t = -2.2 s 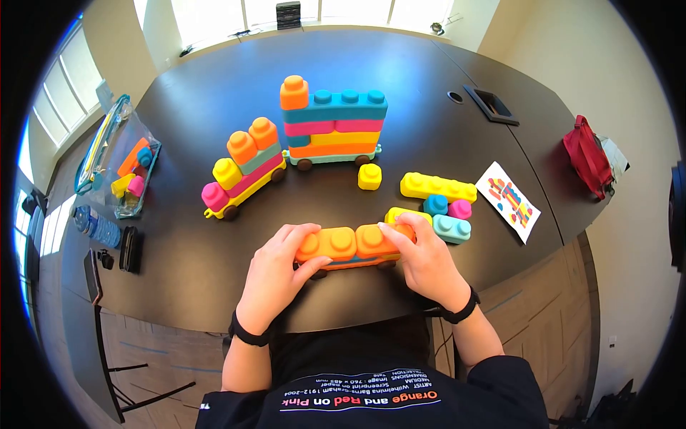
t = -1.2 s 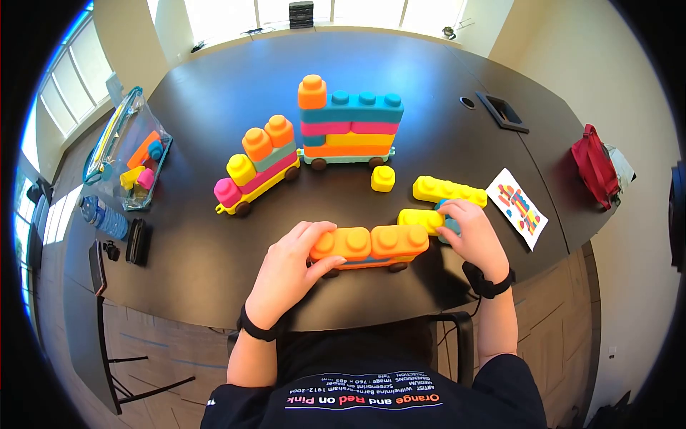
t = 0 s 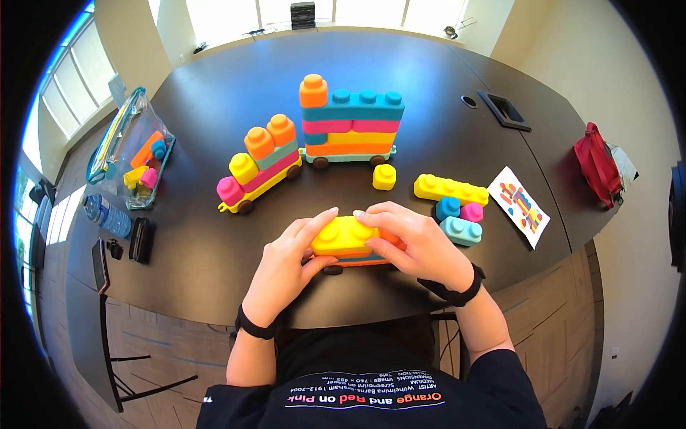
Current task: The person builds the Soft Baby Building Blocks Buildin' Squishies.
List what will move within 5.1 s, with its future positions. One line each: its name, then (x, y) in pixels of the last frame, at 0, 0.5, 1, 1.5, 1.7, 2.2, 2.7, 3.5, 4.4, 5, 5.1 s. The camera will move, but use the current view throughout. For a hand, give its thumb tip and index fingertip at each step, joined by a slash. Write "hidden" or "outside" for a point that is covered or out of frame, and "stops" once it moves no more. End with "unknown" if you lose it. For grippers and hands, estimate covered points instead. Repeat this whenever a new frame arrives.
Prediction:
orange toy wagon with stacked blocks: (359, 258) (371, 250) (372, 249) (365, 252) (365, 252) (363, 253) (361, 252) stops
yellow single-stud block: (384, 177) (384, 177) (382, 175) (390, 230) (389, 230) stops
blue single-stud block: (448, 208) (448, 208) (448, 208) (448, 208) (448, 208) (448, 208) (448, 208) (434, 197) (415, 227) stops
left hand: (331, 258)/(332, 206) (338, 251)/(332, 206) (342, 241)/(330, 213) (339, 240)/(325, 213) (338, 239)/(324, 212) (336, 240)/(323, 212) stops
right hand: (372, 239)/(357, 212) (395, 188)/(393, 160) (387, 174)/(392, 161) (394, 233)/(396, 208) (390, 236)/(386, 211) (384, 235)/(384, 210) (388, 238)/(382, 212) (437, 194)/(449, 186) (405, 231)/(414, 208) (477, 192)/(483, 182) (477, 195)/(482, 188)

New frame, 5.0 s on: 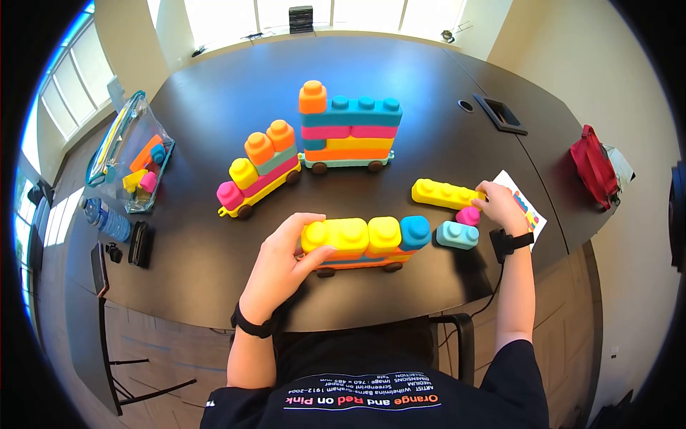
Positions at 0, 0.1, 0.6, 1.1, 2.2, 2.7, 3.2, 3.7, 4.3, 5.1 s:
yellow two-stud block: (336, 237) (335, 238) (335, 238) (334, 253) (336, 252) stops
yellow single-stud block: (384, 234) (384, 234) (384, 235) (380, 250) stops
blue single-stud block: (415, 232) (415, 231) (415, 232) (409, 247) stops
long yellow four-stud block: (448, 194) (448, 195) (401, 180) (366, 225) (365, 227) (368, 225) (366, 226) (350, 235) (372, 236) (366, 240)
light blue two-stud block: (457, 235) (457, 235) (457, 235) (457, 235) (457, 235) (456, 235) (457, 217) (373, 218) stops
pink single-stud block: (467, 217) (467, 217) (467, 217) (467, 217) (467, 217) (467, 217) (467, 217) (467, 217) (467, 219) (434, 210)
left hand: (332, 244)/(320, 216) (332, 244)/(320, 216) (316, 222)/(294, 170) (315, 227)/(314, 196) (317, 231)/(312, 204) (318, 230)/(313, 203) stops
right hand: (474, 195)/(480, 186) (474, 199)/(479, 192) (458, 186)/(462, 173) (415, 222)/(423, 205) (421, 223)/(423, 198) (461, 235)/(465, 219) (457, 233)/(463, 206) (377, 228)/(370, 191) (462, 213)/(466, 185) (422, 232)/(430, 190)

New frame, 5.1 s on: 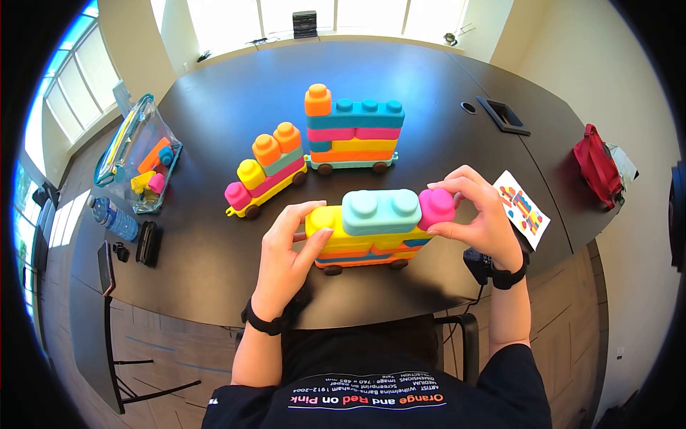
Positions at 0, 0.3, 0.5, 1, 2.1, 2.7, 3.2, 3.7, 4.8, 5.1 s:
orange toy wagon with stacked blocks: (369, 246) (371, 245) (377, 239) (457, 166) (443, 161) stops
yellow two-stud block: (345, 248) (347, 247) (353, 244) (443, 153) (426, 148) stops
yellow single-stud block: (388, 245) (390, 244) (395, 241) (476, 170) (455, 163) stops
blue single-stud block: (415, 242) (416, 243) (422, 241) (496, 181) (474, 172) stops
long yellow four-stud block: (370, 236) (373, 237) (378, 233) (470, 150) (448, 147) stops
light blue two-stud block: (381, 211) (383, 212) (391, 208) (488, 133) (459, 129) stops
pink single-stud block: (436, 207) (438, 209) (445, 206) (520, 157) (491, 148) stops
left hand: (328, 227)/(323, 201) (330, 228)/(324, 201) (335, 228)/(329, 194) (252, 191)/(245, 158) (241, 194)/(245, 162) (249, 192)/(246, 159) (149, 199)/(104, 195) (82, 335)/(74, 356) (88, 339)/(82, 366) (89, 338)/(82, 365)
right hand: (425, 229)/(432, 188) (408, 243)/(412, 202) (409, 252)/(408, 202) (481, 182)/(487, 157) (460, 174)/(466, 153) (458, 173)/(465, 154) (547, 176)/(566, 151) (620, 279)/(626, 286) (617, 288)/(626, 304) (616, 286)/(626, 302)

